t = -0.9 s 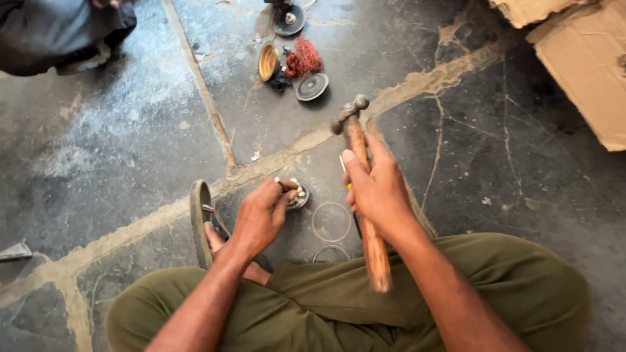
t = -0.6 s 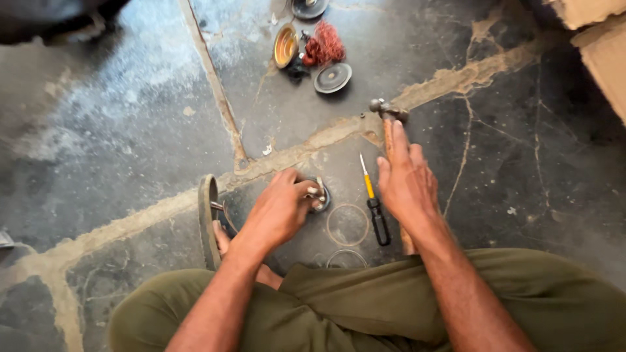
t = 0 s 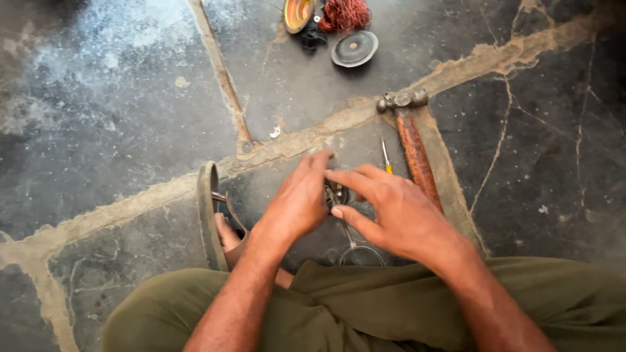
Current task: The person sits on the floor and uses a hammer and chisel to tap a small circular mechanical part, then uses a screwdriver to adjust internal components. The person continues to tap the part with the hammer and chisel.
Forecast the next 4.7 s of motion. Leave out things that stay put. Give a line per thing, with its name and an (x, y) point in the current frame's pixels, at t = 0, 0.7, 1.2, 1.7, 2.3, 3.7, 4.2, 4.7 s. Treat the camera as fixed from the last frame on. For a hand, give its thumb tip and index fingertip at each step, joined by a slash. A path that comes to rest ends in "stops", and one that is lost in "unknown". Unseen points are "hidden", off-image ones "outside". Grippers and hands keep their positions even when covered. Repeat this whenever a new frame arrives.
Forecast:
ball-peen hammer with wooden handle: (415, 152) (415, 152) (415, 152) (413, 156) (421, 156) (411, 197) (460, 168) (433, 179)
thin metal chisel: hidden hidden (383, 173) (320, 149) (331, 152) (330, 155) (335, 157) (318, 143)
left hand: (321, 192)/(329, 152) (311, 170)/(308, 148) (349, 174)/(358, 156) (330, 161)/(323, 152) (334, 167)/(328, 158) (322, 173)/(324, 166) (325, 174)/(324, 168) (321, 164)/(312, 160)
right hand: (334, 214)/(331, 175) (367, 219)/(361, 200) (360, 170)/(366, 156) (390, 174)/(424, 124) (402, 130)/(414, 108) (387, 200)/(413, 133) (438, 185)/(478, 113) (413, 177)/(444, 118)

